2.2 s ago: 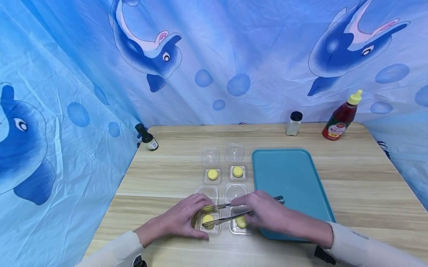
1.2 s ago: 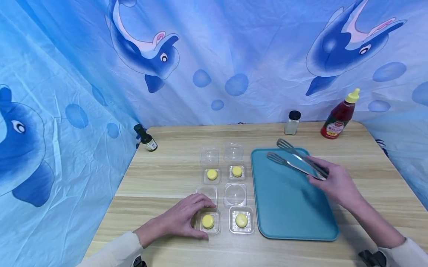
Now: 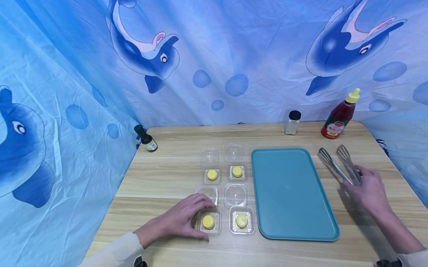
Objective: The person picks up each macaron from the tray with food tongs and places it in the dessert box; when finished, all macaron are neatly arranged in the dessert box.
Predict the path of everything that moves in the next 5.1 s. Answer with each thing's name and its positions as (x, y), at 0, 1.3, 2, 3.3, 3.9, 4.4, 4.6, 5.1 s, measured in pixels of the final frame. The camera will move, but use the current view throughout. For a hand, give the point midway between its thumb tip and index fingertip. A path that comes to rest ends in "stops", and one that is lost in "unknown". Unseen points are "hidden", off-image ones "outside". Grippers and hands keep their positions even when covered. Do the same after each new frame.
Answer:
metal food tongs: (348, 174) (351, 182) stops
clear plastic dessert box lid: (233, 153) (233, 153) (233, 153) (236, 147) (236, 146) (234, 145) (233, 143) (236, 146)
left hand: (208, 226) (204, 177) (218, 147) (228, 146) (228, 143) (222, 143) (222, 142) (225, 146)
right hand: (352, 175) (341, 155) (253, 146) (239, 142) (240, 140) (239, 138) (237, 137) (240, 144)

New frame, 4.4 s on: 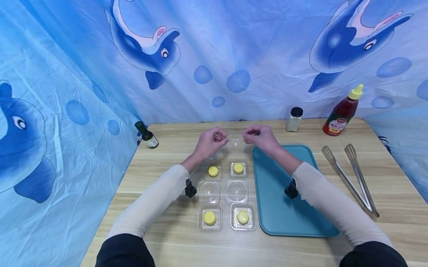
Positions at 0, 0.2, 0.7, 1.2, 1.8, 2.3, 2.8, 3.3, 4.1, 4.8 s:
clear plastic dessert box lid: (235, 142) (235, 139) (237, 143) (238, 147) (239, 160) (239, 165) stops
left hand: (223, 139) (223, 139) (226, 142) (229, 148) (231, 160) (232, 166) (232, 168) (228, 160) (199, 147) (201, 152)
right hand: (240, 135) (238, 134) (241, 141) (239, 146) (240, 158) (240, 165) (240, 168) (238, 158) (219, 148) (214, 151)

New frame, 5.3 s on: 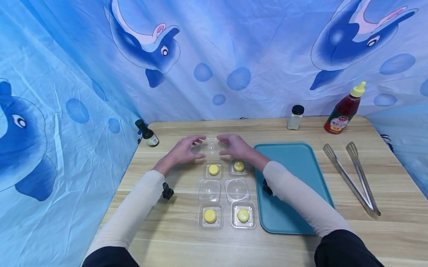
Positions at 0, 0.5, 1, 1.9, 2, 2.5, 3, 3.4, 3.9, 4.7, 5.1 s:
clear plastic dessert box lid: (211, 148) (210, 142) (212, 141) (211, 145) (210, 147) (211, 151) (213, 162) (213, 168) stops
left hand: (201, 147) (199, 141) (201, 141) (198, 144) (198, 145) (202, 150) (204, 163) (204, 169) (204, 171) (211, 168) (222, 183)
right hand: (214, 146) (213, 142) (216, 141) (213, 143) (213, 145) (213, 150) (213, 161) (214, 169) (213, 171) (227, 172) (241, 184)

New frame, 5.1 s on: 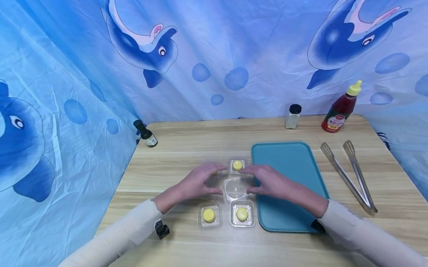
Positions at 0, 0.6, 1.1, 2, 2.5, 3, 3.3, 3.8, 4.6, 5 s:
clear plastic dessert box lid: (235, 188) (236, 188) (236, 188) (236, 179) (240, 175) (239, 173) (237, 176) (242, 185) (243, 212) (242, 213)
left hand: (220, 182) (226, 191) (228, 191) (228, 180) (230, 171) (227, 173) (227, 174) (233, 187) (233, 217) (233, 219)
right hand: (240, 183) (242, 188) (242, 190) (241, 174) (247, 171) (243, 172) (242, 176) (243, 185) (245, 214) (244, 216)

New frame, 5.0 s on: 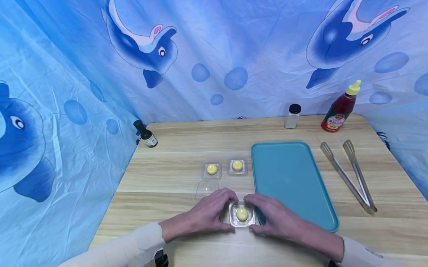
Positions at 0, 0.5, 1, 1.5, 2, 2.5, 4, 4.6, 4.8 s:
clear plastic dessert box lid: (207, 189) (207, 189) (207, 189) (207, 189) (207, 189) (208, 189) (209, 185) (211, 181) (211, 177)
left hand: (233, 218) (233, 216) (234, 214) (222, 192) (200, 180) (193, 186) (196, 184) (198, 179) (195, 173)
right hand: (244, 215) (244, 213) (244, 212) (236, 191) (220, 187) (213, 190) (211, 183) (214, 176) (215, 175)

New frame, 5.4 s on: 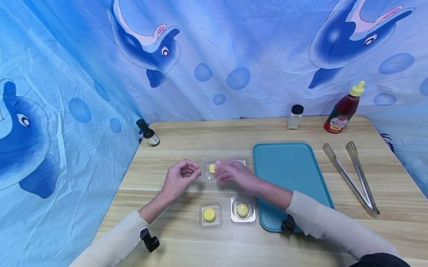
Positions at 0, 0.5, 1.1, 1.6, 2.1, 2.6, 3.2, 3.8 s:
clear plastic dessert box lid: (209, 174) (210, 173) (210, 180) (210, 193) (210, 208) stops
left hand: (195, 172) (196, 172) (200, 180) (200, 196) (201, 211) (202, 219) (202, 216) (203, 213)
right hand: (211, 168) (210, 172) (209, 180) (210, 194) (211, 209) (210, 218) (210, 216) (216, 211)

